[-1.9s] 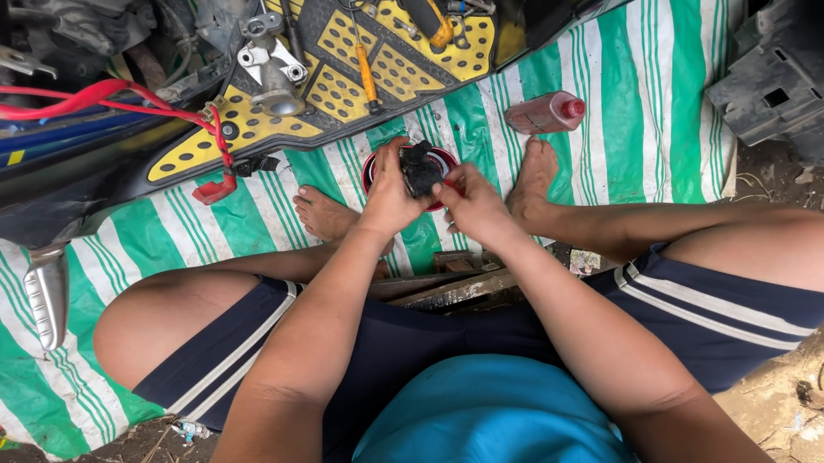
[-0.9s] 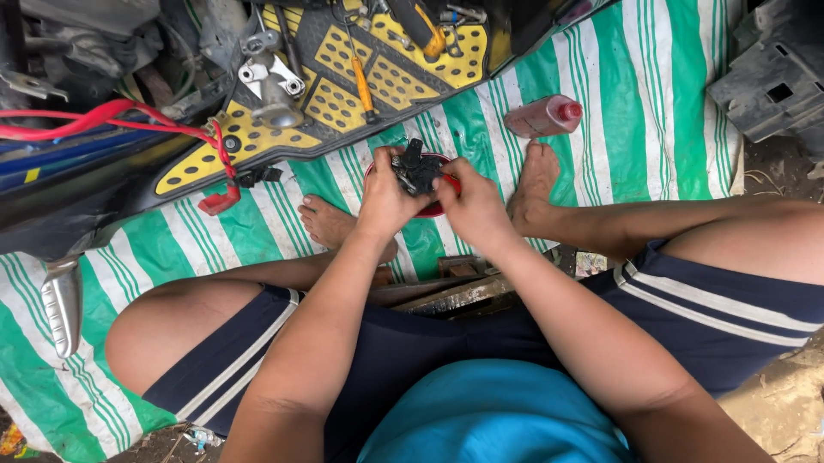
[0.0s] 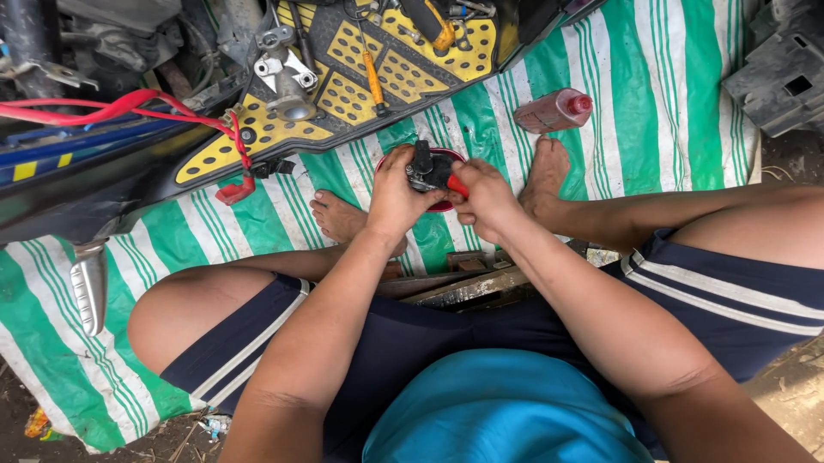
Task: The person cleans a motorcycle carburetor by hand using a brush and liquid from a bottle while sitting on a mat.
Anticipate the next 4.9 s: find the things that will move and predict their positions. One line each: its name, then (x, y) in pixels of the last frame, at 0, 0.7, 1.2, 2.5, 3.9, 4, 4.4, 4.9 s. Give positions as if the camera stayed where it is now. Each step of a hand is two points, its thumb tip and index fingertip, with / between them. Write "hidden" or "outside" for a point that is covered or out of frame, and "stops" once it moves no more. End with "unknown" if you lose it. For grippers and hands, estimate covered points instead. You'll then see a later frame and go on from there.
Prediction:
right hand: (454, 159)/(456, 170) (450, 171)/(453, 192) (455, 173)/(454, 187) (448, 181)/(452, 186) (440, 181)/(464, 163) (450, 198)/(460, 176) (456, 166)/(458, 190) (461, 168)/(463, 188)

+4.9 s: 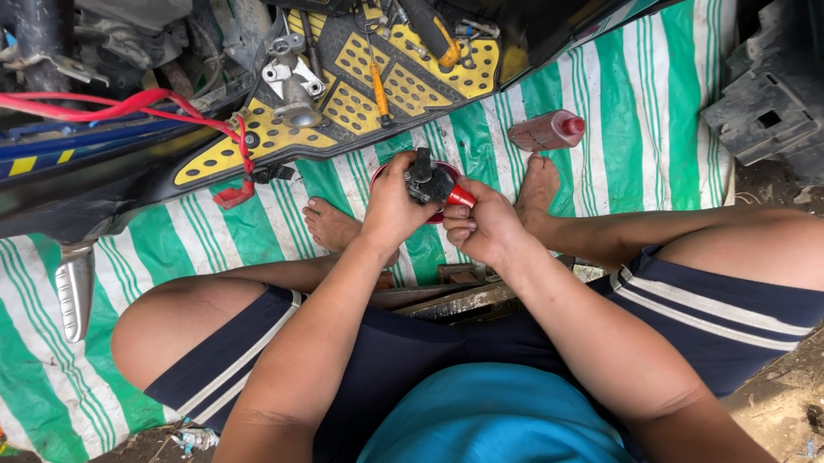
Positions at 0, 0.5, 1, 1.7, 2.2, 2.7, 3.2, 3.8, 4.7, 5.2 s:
black-bristled brush with red handle: (453, 193) (499, 171) (452, 202) (463, 191) (408, 59) stops
plastic bottle with red cap: (546, 131) (546, 131) (546, 131) (546, 131) (546, 131) (546, 131) (536, 134) (496, 164) (531, 168) (534, 176)
left hand: (441, 205)/(419, 157) (447, 211)/(431, 146) (440, 205)/(428, 155) (448, 211)/(422, 153) (428, 176)/(401, 150) (433, 186)/(402, 156) (428, 180)/(417, 169) (441, 183)/(421, 160) (438, 189)/(427, 160) (436, 191)/(429, 156)
right hand: (459, 179)/(459, 199) (504, 182)/(503, 168) (456, 188)/(460, 191) (467, 172)/(469, 194) (432, 112)/(439, 79) (524, 141)/(575, 120) (530, 143)/(547, 111) (497, 188)/(487, 147) (493, 174)/(477, 163) (489, 174)/(480, 167)

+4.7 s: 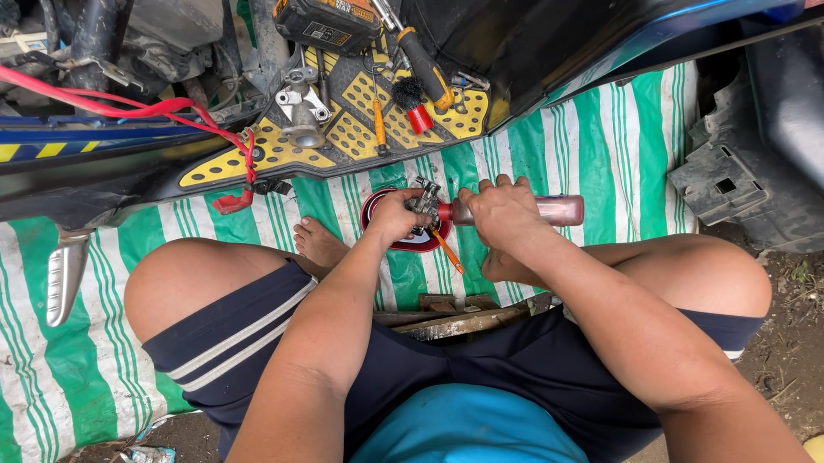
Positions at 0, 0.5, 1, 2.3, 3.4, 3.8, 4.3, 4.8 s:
metal carburetor: (425, 205) (427, 205) (426, 211) (420, 219) (415, 220) (411, 216) (410, 205) (411, 203)
plastic bottle with red cap: (518, 211) (520, 218) (521, 221) (517, 230) (514, 231) (513, 231) (508, 235) (510, 227)
left hand: (432, 222)/(424, 195) (429, 224)/(426, 191) (425, 225)/(430, 195) (425, 226)/(422, 211) (411, 209)/(405, 200) (417, 199)/(408, 199) (426, 205)/(404, 200) (421, 206)/(406, 196)
right hand: (483, 213)/(469, 202) (480, 213)/(472, 206) (481, 214)/(474, 208) (484, 229)/(478, 220) (479, 236)/(483, 219) (478, 236)/(470, 220) (470, 239)/(467, 217) (477, 226)/(471, 217)

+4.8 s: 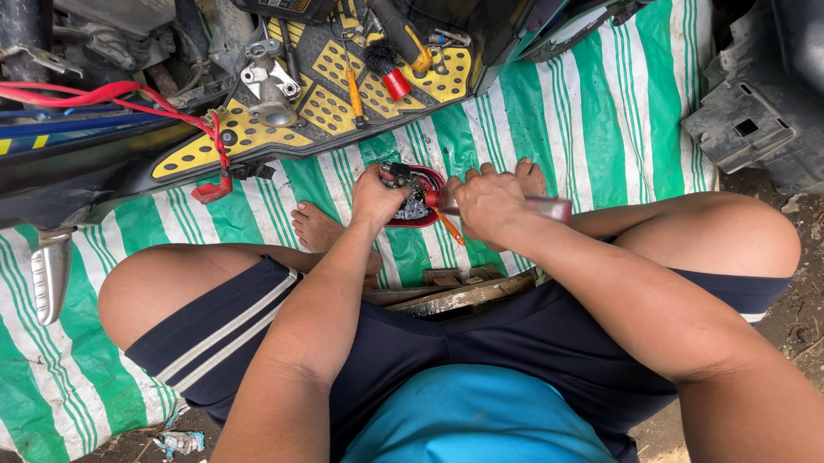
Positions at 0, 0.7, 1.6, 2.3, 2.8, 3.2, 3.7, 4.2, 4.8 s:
plastic bottle with red cap: (507, 206) (511, 194) (518, 199) (526, 208) (524, 207) (523, 206) (525, 209) (529, 211) (471, 197)
left hand: (414, 191)/(398, 182) (415, 204)/(392, 170) (405, 175)/(404, 184) (399, 192)/(401, 180) (410, 196)/(418, 164) (403, 196)/(404, 173) (402, 197)/(400, 178) (392, 191)/(387, 173) (409, 201)/(389, 186)
right hand: (472, 208)/(466, 198) (466, 192)/(459, 180) (480, 208)/(466, 196) (462, 198)/(461, 189) (464, 196)/(464, 189) (461, 200)/(458, 188) (468, 208)/(464, 199) (467, 208)/(464, 202) (487, 217)/(472, 188)

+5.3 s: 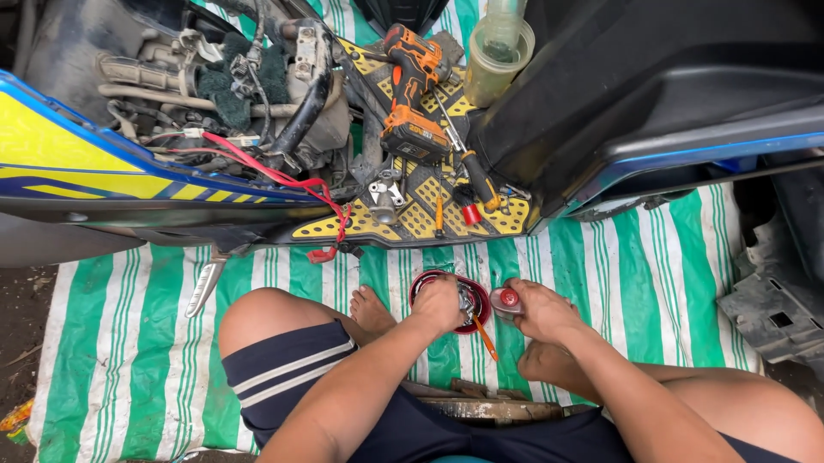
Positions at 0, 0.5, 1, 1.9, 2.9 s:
metal carburetor: (463, 302) (458, 299) (460, 294) (465, 286) (458, 283)
plastic bottle with red cap: (507, 304) (514, 303) (515, 300) (528, 287) (575, 267)
left hand: (464, 317)/(451, 291) (450, 317)/(447, 295) (451, 316)/(450, 299) (453, 291)/(453, 281) (455, 289)/(449, 284)
right hand: (519, 321)/(508, 290) (523, 317)/(517, 290) (524, 314)/(518, 289) (536, 302)/(531, 277) (579, 278)/(600, 257)

